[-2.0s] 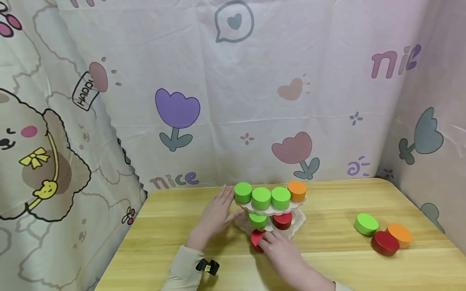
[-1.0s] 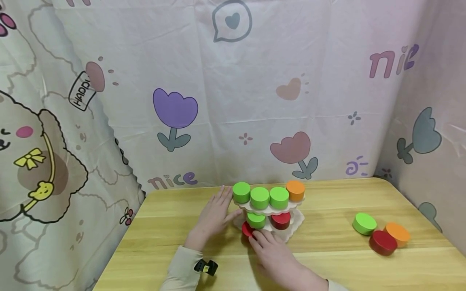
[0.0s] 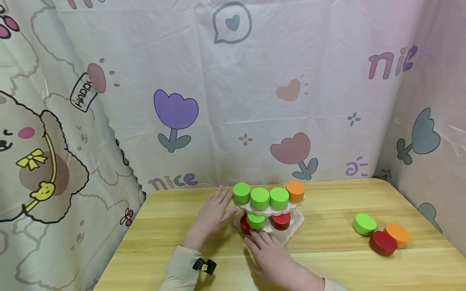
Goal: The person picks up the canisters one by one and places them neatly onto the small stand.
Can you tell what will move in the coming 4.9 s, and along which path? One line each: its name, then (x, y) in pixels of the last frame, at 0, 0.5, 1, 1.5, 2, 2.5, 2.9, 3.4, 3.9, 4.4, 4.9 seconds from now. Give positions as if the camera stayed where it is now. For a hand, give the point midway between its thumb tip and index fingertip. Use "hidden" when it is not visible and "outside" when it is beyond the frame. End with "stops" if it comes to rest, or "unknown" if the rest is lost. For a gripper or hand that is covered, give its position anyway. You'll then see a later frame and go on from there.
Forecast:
red canister: (383, 243) (383, 243) (383, 243) (383, 243) (383, 243) (383, 243) (382, 243) (381, 243) (379, 244) (376, 244) (371, 242)
right hand: (244, 257) (251, 255) (275, 247) (314, 238) (355, 233) (374, 232) (375, 240) (377, 245) (375, 246) (371, 246) (366, 246)

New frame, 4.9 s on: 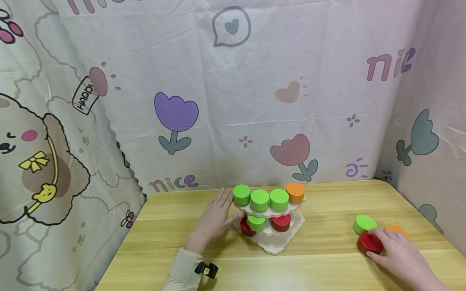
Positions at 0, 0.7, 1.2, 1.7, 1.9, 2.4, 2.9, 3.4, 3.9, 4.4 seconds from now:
red canister: (371, 243) (347, 240) (322, 242) (298, 249) (291, 251) (282, 254) (277, 250) (275, 248) stops
right hand: (367, 247) (341, 245) (318, 247) (295, 253) (287, 256) (277, 261) (273, 257) (270, 255) (270, 256) (273, 253)

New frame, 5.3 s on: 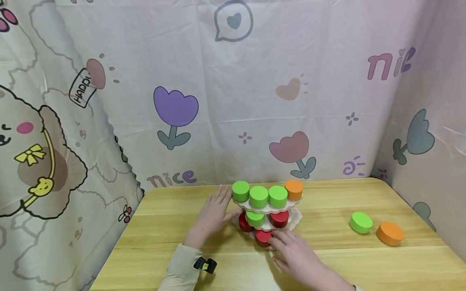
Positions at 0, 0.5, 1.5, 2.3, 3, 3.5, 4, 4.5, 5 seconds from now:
green canister: (361, 222) (361, 222) (361, 222) (361, 222) (361, 222) (361, 223) (360, 222) (352, 221) (329, 223)
right hand: (266, 252) (266, 252) (292, 239) (323, 219) (347, 213) (354, 220) (354, 222) (343, 221) (321, 224)

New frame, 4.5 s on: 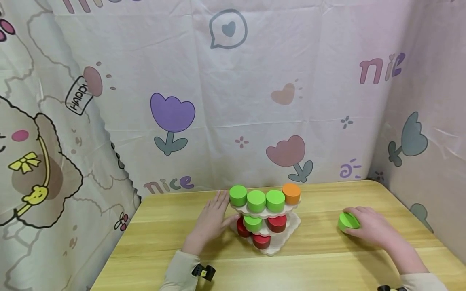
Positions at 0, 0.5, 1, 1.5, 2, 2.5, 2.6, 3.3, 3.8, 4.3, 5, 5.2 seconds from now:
green canister: (349, 222) (326, 225) (310, 232) (301, 237) (293, 240) (288, 241) (287, 241) (284, 241) (283, 240) stops
right hand: (341, 224) (319, 227) (305, 237) (296, 243) (288, 244) (283, 245) (283, 245) (287, 247) (287, 248) (287, 250) (288, 248) (294, 243)

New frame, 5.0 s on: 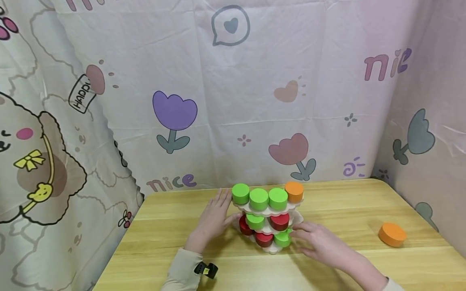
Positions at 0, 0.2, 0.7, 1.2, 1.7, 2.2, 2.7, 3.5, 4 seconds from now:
orange canister: (392, 234) (392, 234) (392, 234) (392, 234) (392, 234) (390, 233) (391, 234) (387, 231) (372, 224)
right hand: (291, 247) (297, 242) (323, 229) (355, 227) (373, 225) (378, 230) (384, 234) (381, 232) (365, 228)

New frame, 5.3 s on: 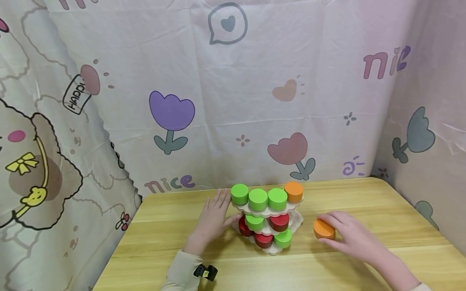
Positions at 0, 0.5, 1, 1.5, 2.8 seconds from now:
orange canister: (325, 230) (311, 226) (304, 226) (303, 226) (297, 225)
right hand: (316, 231) (306, 231) (300, 231) (299, 232) (295, 226)

